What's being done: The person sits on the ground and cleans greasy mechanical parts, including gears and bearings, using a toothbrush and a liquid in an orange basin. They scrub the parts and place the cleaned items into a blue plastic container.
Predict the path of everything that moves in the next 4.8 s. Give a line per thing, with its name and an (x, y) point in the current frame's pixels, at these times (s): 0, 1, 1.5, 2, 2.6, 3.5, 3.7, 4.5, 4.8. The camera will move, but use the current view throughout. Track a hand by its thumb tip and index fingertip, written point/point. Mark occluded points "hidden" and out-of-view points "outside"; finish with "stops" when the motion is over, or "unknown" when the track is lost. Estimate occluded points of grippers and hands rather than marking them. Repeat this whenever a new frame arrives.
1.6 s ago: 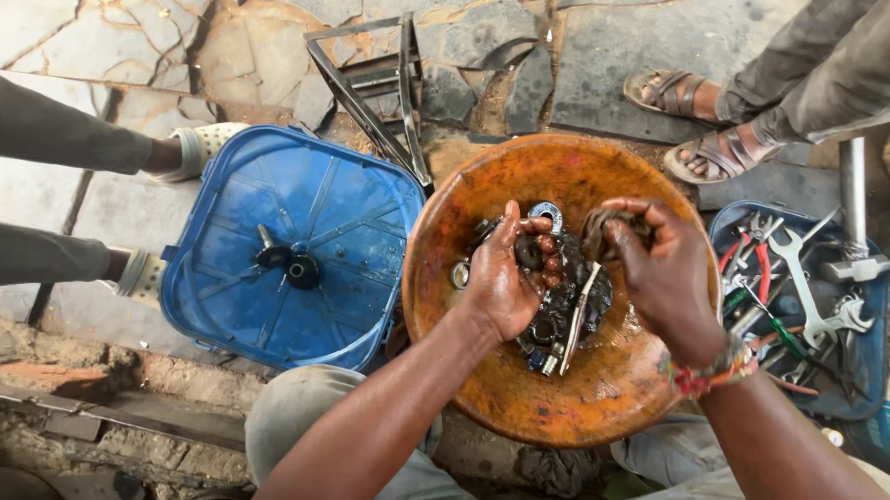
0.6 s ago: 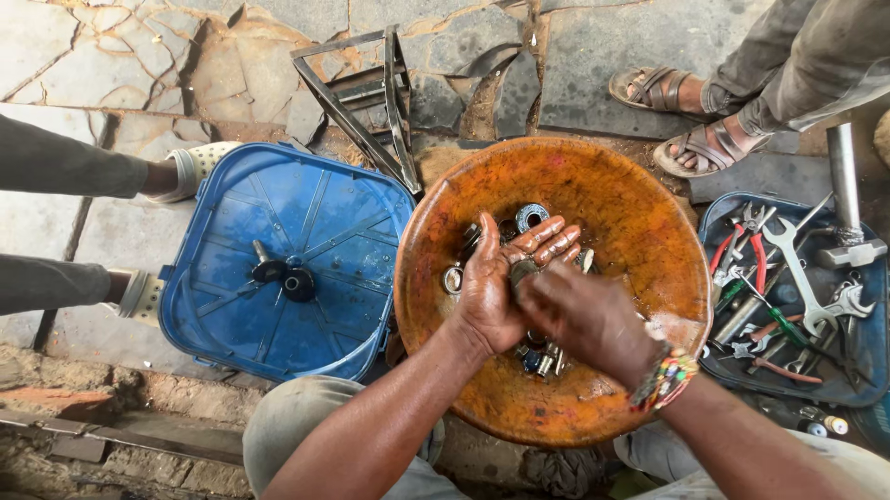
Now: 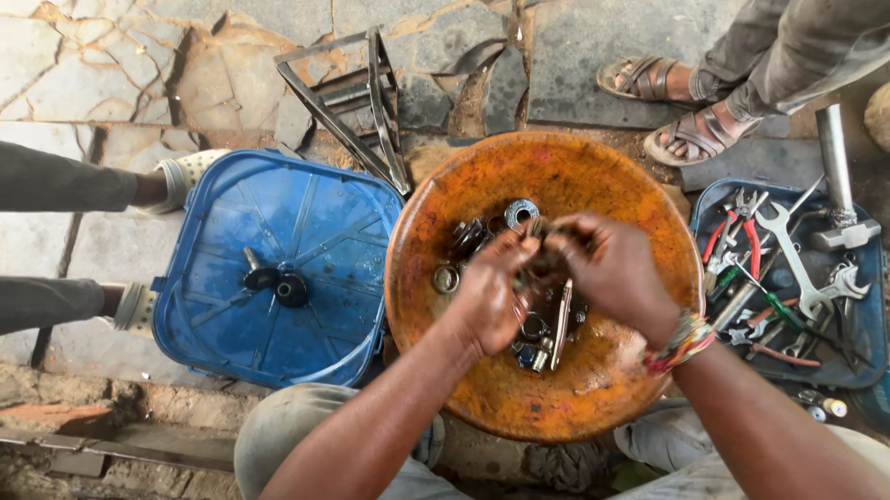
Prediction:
small flat metal gear: (537, 264) (518, 247) (529, 251) (532, 254) (489, 252) (507, 240) (510, 244) (502, 242) (509, 249)
cream toothbrush: (562, 322) (562, 322) (562, 322) (562, 322) (568, 293) (524, 244) (528, 245) (518, 251) (528, 252)
greasy brown rag: (548, 244) hidden hidden hidden (527, 337) stops
left hand: (525, 241)/(536, 226) (513, 247)/(510, 253) (518, 263)/(506, 248) (522, 278)/(507, 243) (488, 227)/(498, 233) (451, 211)/(518, 223) (455, 212)/(527, 226) (443, 212)/(515, 220) (449, 204)/(521, 214)
right hand: (557, 240)/(554, 229) (545, 249)/(529, 240) (549, 251)/(540, 250) (551, 257)/(544, 256) (566, 285)/(590, 267) (547, 286)/(521, 240) (552, 282)/(523, 240) (552, 289)/(527, 248) (553, 297)/(523, 249)

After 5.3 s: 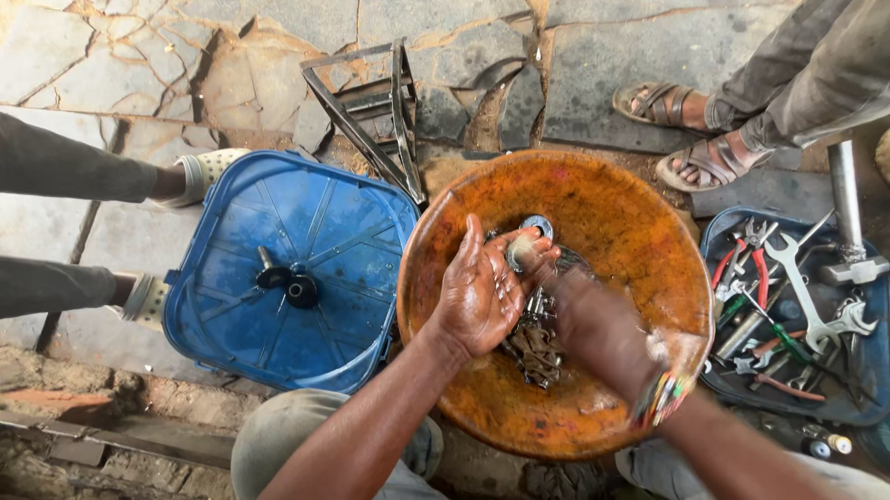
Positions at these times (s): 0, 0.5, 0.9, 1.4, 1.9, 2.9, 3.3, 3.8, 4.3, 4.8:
small flat metal gear: (519, 256) (516, 253) (491, 261) (501, 278) (417, 274) (297, 268) stops
thick dark gear with a silver face: (537, 229) (537, 229) (537, 229) (537, 229) (537, 229) (537, 229) (537, 229) (537, 229) (549, 218) (552, 206)
cream toothbrush: (534, 260) (588, 233) (569, 251) (546, 249) (549, 249) (578, 235) (572, 250) (598, 266) (600, 274) (583, 283)
left hand: (462, 219)/(534, 232) (454, 220)/(520, 231) (455, 217)/(503, 220) (431, 217)/(536, 220) (508, 253)/(508, 237) (245, 279)/(244, 274) (236, 224)/(231, 223) (525, 296)/(521, 283) (542, 237)/(553, 223) (541, 221)/(536, 213)
right hand: (562, 302)/(550, 274) (596, 264)/(588, 244) (569, 284)/(560, 241) (559, 295)/(540, 264) (563, 284)/(551, 249) (595, 264)/(577, 225) (584, 272)/(576, 241) (616, 287)/(599, 257) (620, 294)/(589, 266) (609, 310)/(582, 287)

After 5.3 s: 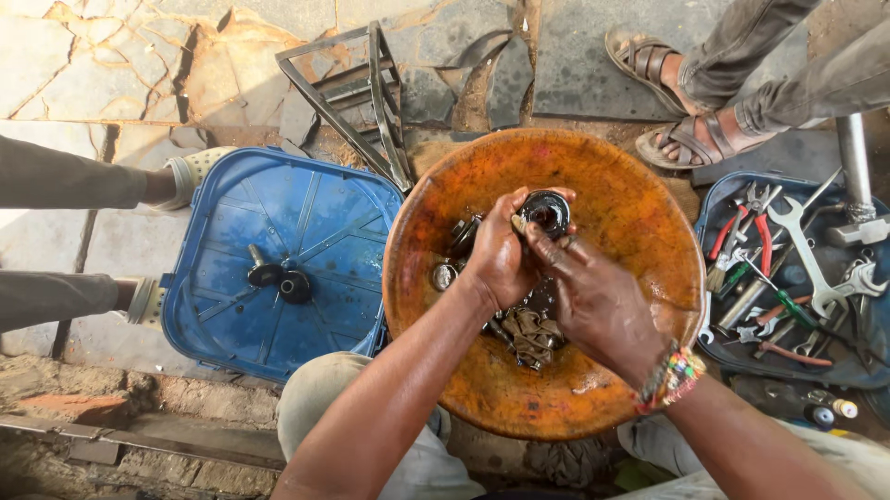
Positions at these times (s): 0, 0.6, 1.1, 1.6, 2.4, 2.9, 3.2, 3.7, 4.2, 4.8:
thick dark gear with a silver face: (545, 214) (529, 231) (527, 228) (508, 225) (491, 218) (513, 233) (510, 242) (488, 215) (515, 229) (514, 241)
cream toothbrush: (531, 235) (550, 220) (536, 240) (509, 266) (555, 268) (525, 242) (529, 239) (525, 264) (540, 234) (532, 249)
left hand: (515, 186)/(560, 195) (512, 210)/(541, 215) (502, 200)/(540, 206) (483, 195)/(525, 197) (466, 193)/(500, 196) (490, 214)/(523, 216) (485, 211)/(518, 216) (466, 194)/(487, 194) (491, 202)/(517, 200) (505, 212)/(528, 211)
right hand: (571, 275)/(534, 232) (568, 260)/(543, 209) (563, 257)/(542, 207) (554, 308)/(521, 257) (571, 293)/(549, 256) (552, 287)/(514, 236) (547, 266)/(529, 227) (550, 301)/(530, 261) (563, 269)/(544, 221) (566, 289)/(531, 242)

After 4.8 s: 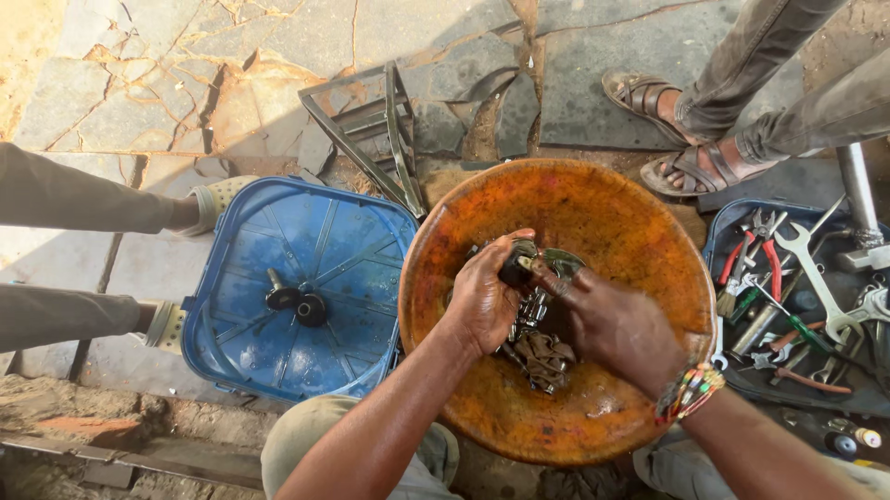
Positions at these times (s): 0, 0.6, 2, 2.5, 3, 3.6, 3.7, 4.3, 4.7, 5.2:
thick dark gear with a silver face: (519, 264) (525, 258) (508, 260) (518, 271) (526, 277) (502, 258) (504, 258) (498, 247) (500, 249) (512, 253)
cream toothbrush: (535, 271) (545, 278) (534, 279) (533, 283) (556, 300) (598, 282) (577, 307) (569, 253) (522, 319) (522, 319)
greasy brown rag: (544, 357) (544, 357) (544, 357) (544, 357) (544, 357) (544, 357) (544, 357) (544, 357) (565, 293) (573, 285)
left hand: (509, 235)/(532, 234) (512, 227)/(536, 231) (486, 236)/(511, 233) (502, 241)/(528, 240) (528, 255)/(541, 254) (489, 222)/(509, 235) (490, 224)/(511, 235) (487, 216)/(505, 219) (492, 222)/(503, 223) (492, 216)/(512, 230)
right hand: (570, 310)/(534, 265) (573, 302)/(529, 261) (560, 312)/(530, 262) (547, 316)/(522, 269) (553, 332)/(524, 295) (627, 312)/(592, 275) (614, 328)/(578, 289) (592, 277)/(588, 250) (573, 302)/(575, 286) (569, 307)/(578, 268)

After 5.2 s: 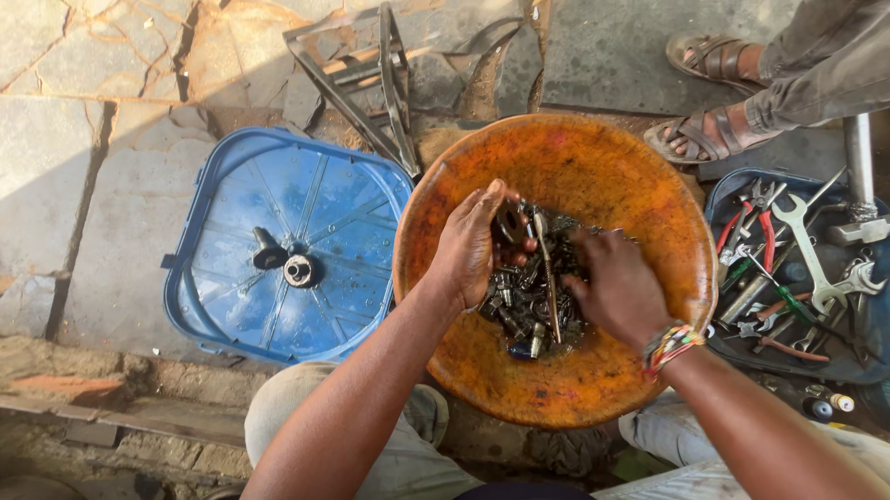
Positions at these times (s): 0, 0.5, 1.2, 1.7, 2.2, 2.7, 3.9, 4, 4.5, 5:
thick dark gear with a silver face: (513, 224) (534, 241) (539, 253) (538, 240) (545, 239) (540, 245) (537, 227) (543, 231) (535, 244) (336, 226)
greasy brown rag: (581, 257) (605, 250) (515, 243) (560, 236) (582, 243) (564, 265) (601, 264) (598, 268) (575, 246) (582, 234)
left hand: (494, 183)/(514, 199) (534, 213)/(531, 219) (561, 254)/(565, 253) (555, 243)/(552, 249) (569, 269)/(542, 218) (539, 217)/(544, 224) (557, 253)/(527, 184) (562, 265)/(530, 185) (550, 279)/(519, 211) (377, 242)/(350, 207)
right hand: (567, 280)/(577, 241) (613, 225)/(606, 220) (539, 212)/(532, 228) (573, 236)/(551, 201) (573, 250)/(557, 217) (551, 278)/(546, 208) (604, 226)/(587, 209) (599, 231)/(584, 215) (591, 226)/(585, 207) (599, 231)/(602, 193)

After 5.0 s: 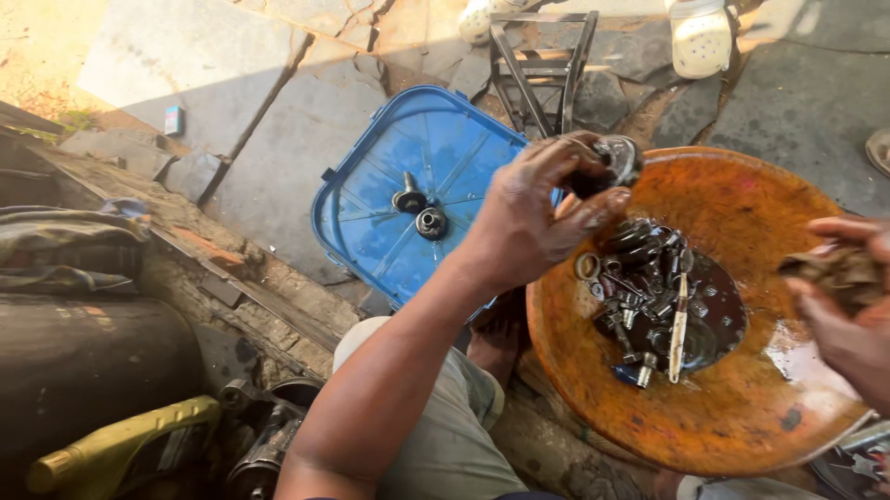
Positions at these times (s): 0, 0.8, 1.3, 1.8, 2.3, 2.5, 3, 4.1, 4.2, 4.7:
thick dark gear with a silver face: (609, 165) (370, 202) (389, 197) (424, 187) stops
greasy brown rag: (837, 275) (775, 304) (794, 309) (790, 304) (762, 309) (758, 308) (732, 316) (754, 298) (749, 296) (737, 297)
small dark metal part: hidden hidden hidden hidden hidden hidden (707, 282) (738, 292) (736, 296) (718, 288)
left hand: (627, 197)/(595, 156) (355, 188)/(360, 198) (412, 155)/(402, 146) (728, 268)/(730, 229) (642, 323)/(644, 325) (653, 343)/(652, 337) (703, 287)/(727, 278) (736, 290)/(695, 319) (730, 289)/(697, 306) (700, 285)/(694, 313)
right hand: (793, 284)/(814, 247) (721, 282)/(736, 243) (774, 320)/(787, 293) (775, 312)/(790, 289) (755, 309)/(774, 297) (753, 303)/(777, 286) (731, 333)/(723, 312) (754, 302)/(759, 282) (746, 303)/(752, 285) (742, 310)/(731, 290)

